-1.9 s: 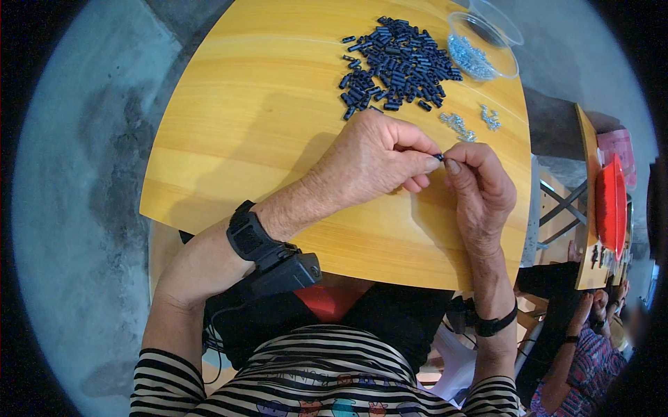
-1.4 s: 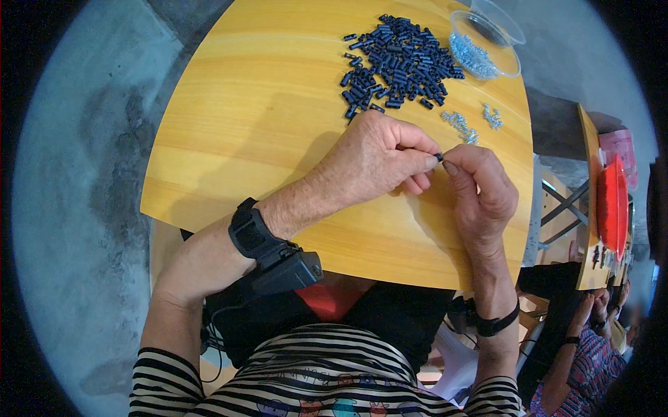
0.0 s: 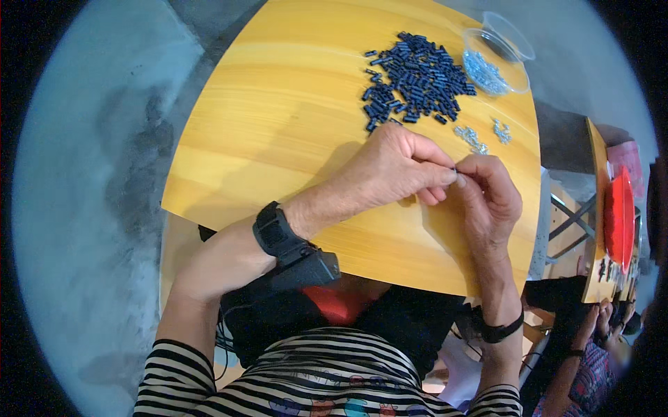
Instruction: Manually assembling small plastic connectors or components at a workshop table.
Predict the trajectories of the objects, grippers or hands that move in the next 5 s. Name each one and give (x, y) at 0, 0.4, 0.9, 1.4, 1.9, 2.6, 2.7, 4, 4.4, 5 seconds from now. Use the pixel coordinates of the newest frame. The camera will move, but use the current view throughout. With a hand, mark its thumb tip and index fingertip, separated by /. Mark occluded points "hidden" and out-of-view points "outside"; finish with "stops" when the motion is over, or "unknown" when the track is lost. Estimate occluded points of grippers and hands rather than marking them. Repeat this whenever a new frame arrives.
black plastic connector housing: (454, 170) (422, 179) hidden hidden hidden hidden hidden (392, 102) (384, 102) (403, 155)
black plastic connector piece: hidden hidden hidden hidden hidden (456, 129) (458, 144) (404, 138) (404, 138) hidden
black plastic connector piece: hidden hidden hidden hidden hidden (401, 164) (401, 164) (412, 154) (411, 149) (412, 140)
left hand: (451, 175)/(451, 175) (414, 180)/(414, 179) (363, 66)/(376, 66) (377, 57)/(384, 60) (388, 64)/(391, 67) (388, 78)/(392, 82) (398, 86)/(401, 90) (384, 97)/(389, 101) (375, 100)/(380, 102) (394, 158)/(398, 153)
right hand: (456, 177)/(463, 170) (456, 181)/(459, 174) (421, 151)/(419, 139) (390, 148)/(391, 133) (378, 142)/(380, 137) (464, 117)/(453, 122) (466, 132)/(455, 140) (422, 162)/(427, 140) (414, 156)/(418, 144) (417, 150)/(421, 137)

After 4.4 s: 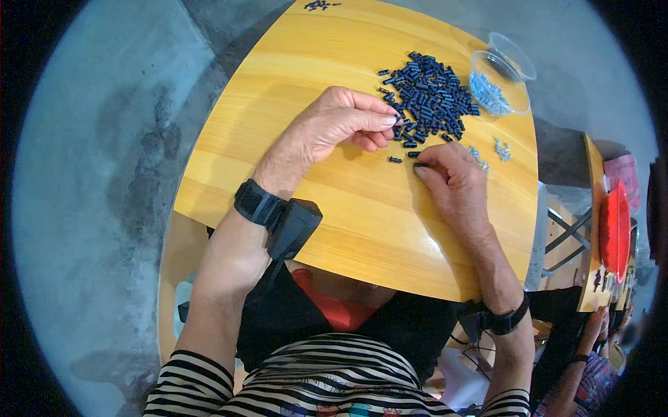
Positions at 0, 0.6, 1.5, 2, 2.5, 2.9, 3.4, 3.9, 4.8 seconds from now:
black plastic connector housing: (398, 121) (413, 171) (372, 73) (417, 161) (393, 91) (413, 140) (424, 185) (429, 153) (436, 172)
left hand: (390, 119)/(393, 120) (405, 173)/(408, 169) (365, 77)/(371, 80) (412, 161)/(415, 161) (385, 93)/(393, 94) (403, 131)/(409, 132) (419, 186)/(420, 184) (423, 156)/(425, 155) (430, 173)/(432, 171)
right hand: (422, 172)/(427, 160) (425, 166)/(430, 154) (387, 84)/(392, 80) (419, 79)/(423, 84) (435, 176)/(437, 170) (443, 170)/(443, 164) (465, 166)/(461, 163) (458, 172)/(459, 165) (455, 174)/(455, 168)

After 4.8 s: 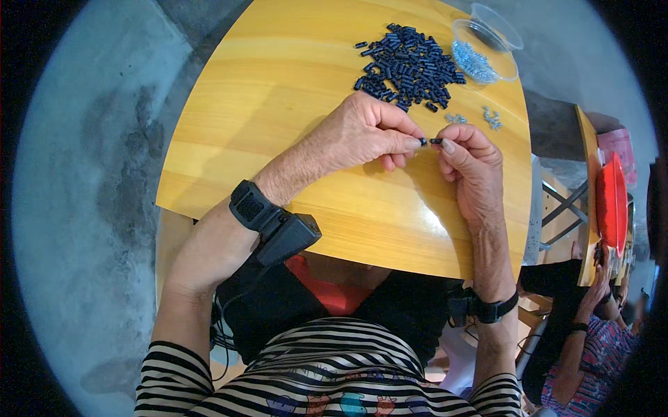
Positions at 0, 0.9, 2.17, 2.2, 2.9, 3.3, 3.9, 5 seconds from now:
black plastic connector housing: (422, 142) (418, 152) (425, 156) (425, 156) (431, 161) (432, 156) (434, 158) (428, 161)
small black plastic insert: (436, 141) (426, 151) (431, 156) (431, 156) hidden hidden hidden hidden
left hand: (415, 142)/(418, 141) (410, 152)/(412, 152) (417, 156)/(417, 159) (417, 156)/(417, 158) (428, 163)/(430, 161) stops
right hand: (443, 143)/(442, 136) (430, 151)/(430, 149) (433, 148)/(431, 147) (433, 147)/(430, 147) (435, 149)/(439, 152) (445, 144)/(440, 145) (444, 143)/(440, 144) (433, 157)/(438, 152)

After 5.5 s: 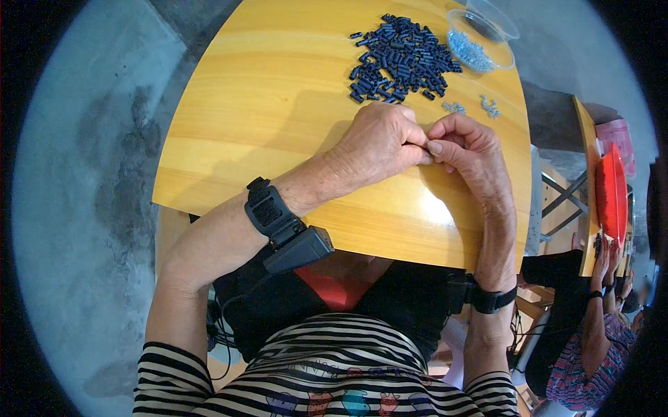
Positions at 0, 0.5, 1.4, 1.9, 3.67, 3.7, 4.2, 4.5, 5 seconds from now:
black plastic connector housing: (428, 150) (430, 150) hidden hidden hidden hidden (524, 167) hidden hidden
left hand: (422, 158)/(419, 149) (422, 157)/(417, 150) (421, 160)/(421, 155) (417, 173)/(414, 167) (420, 162)/(415, 154) (422, 165)/(416, 157) (403, 115)/(400, 108) (393, 83)/(385, 79) (378, 77)/(372, 75)
right hand: (431, 145)/(433, 140) (439, 134)/(439, 137) (436, 60)/(400, 68) (427, 72)/(384, 89) (431, 153)/(436, 146) (432, 156)/(438, 150) (534, 166)/(530, 161) (570, 191)/(571, 182) (558, 179)/(559, 164)

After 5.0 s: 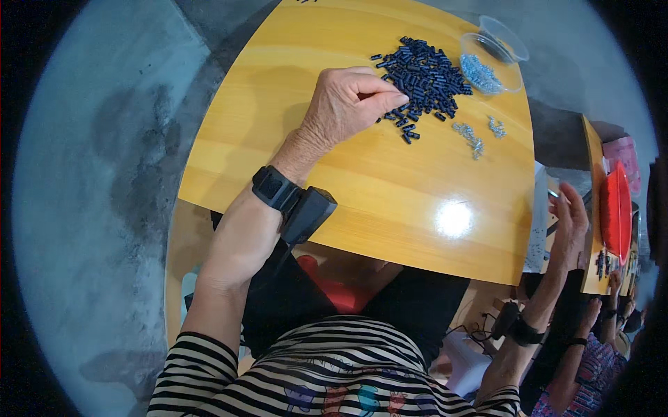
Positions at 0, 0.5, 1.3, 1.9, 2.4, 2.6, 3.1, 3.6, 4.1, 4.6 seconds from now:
black plastic connector housing: hidden hidden (419, 137) (419, 137) (417, 139) (426, 135) (428, 136) (431, 142) (429, 144) (436, 145)
left hand: (398, 99)/(393, 97) (403, 112)/(405, 108) (409, 149)/(409, 143) (410, 130)/(416, 125) (409, 139)/(414, 132) (416, 135)/(421, 129) (421, 141)/(432, 135) (424, 146)/(431, 138) (428, 128)/(429, 135) (432, 138)/(438, 142)
right hand: (561, 198)/(563, 184) (435, 153)/(434, 143) (437, 149)/(436, 144) (451, 149)/(449, 137) (448, 153)/(446, 148) (444, 154)/(445, 148) (444, 153)/(448, 141) (443, 150)/(443, 142) (448, 153)/(452, 133) (430, 161)/(441, 136)

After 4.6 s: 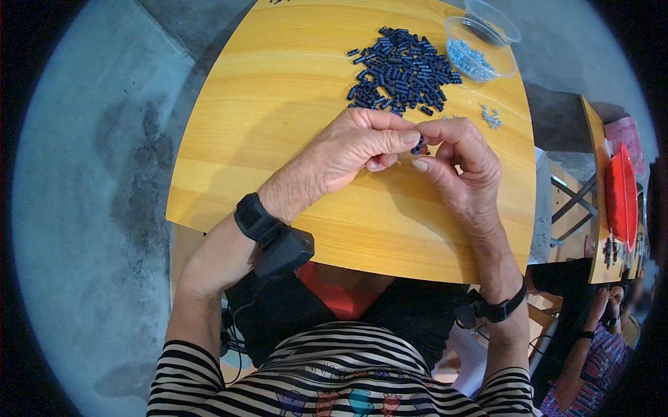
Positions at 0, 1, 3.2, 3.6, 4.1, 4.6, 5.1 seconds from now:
small metal spring: hidden hidden (474, 163) (463, 160) (448, 156) (456, 151) (454, 152)
left hand: (414, 137)/(422, 139) (428, 138)/(424, 153) (418, 159)/(414, 151) (419, 156)/(414, 149) (421, 155)/(419, 147) (424, 155)/(421, 144) (424, 162)/(422, 148)
right hand: (414, 162)/(423, 134) (429, 156)/(429, 135) (497, 174)/(498, 162) (480, 165)/(479, 161) (455, 145)/(440, 145) (468, 143)/(451, 141) (465, 147)/(452, 144)

